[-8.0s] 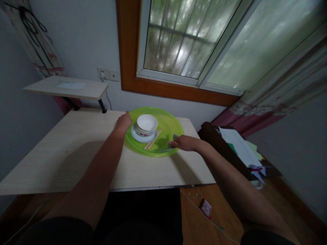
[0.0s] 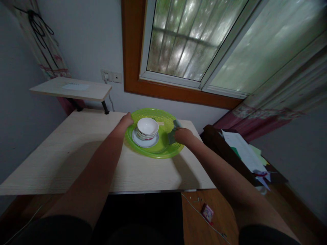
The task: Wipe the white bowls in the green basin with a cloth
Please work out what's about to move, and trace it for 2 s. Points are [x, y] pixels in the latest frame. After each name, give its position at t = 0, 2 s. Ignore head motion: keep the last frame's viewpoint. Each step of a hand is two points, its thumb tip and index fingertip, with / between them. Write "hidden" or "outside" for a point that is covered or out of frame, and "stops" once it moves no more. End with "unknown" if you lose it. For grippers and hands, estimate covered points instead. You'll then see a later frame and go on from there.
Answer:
gray-blue cloth: [173, 133] [171, 125]
right hand: [174, 138]/[175, 139] [173, 130]/[172, 131]

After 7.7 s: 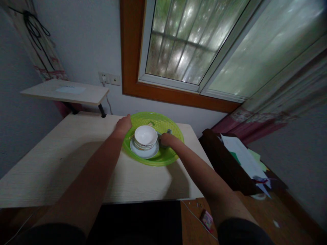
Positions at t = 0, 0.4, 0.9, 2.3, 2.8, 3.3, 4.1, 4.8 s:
gray-blue cloth: [163, 138] [160, 156] [165, 148] [170, 146] [172, 134] [171, 133] [169, 131] [166, 130]
right hand: [162, 144]/[160, 142] [159, 159]/[161, 158] [162, 147]/[166, 146] [169, 145]/[173, 146] [173, 134]/[173, 135] [177, 130]/[174, 125] [174, 130]/[170, 122] [171, 130]/[167, 121]

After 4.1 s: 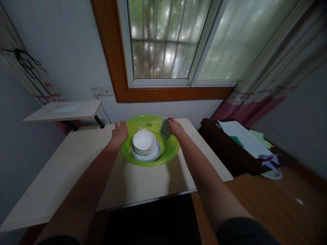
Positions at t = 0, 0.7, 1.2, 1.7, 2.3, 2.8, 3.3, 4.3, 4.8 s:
gray-blue cloth: [166, 129] [163, 128] [163, 128] [163, 128] [164, 133] [165, 139] [154, 126] [171, 135] [168, 131]
right hand: [170, 126]/[166, 120] [167, 127]/[162, 119] [167, 125]/[161, 119] [163, 132]/[163, 133] unknown

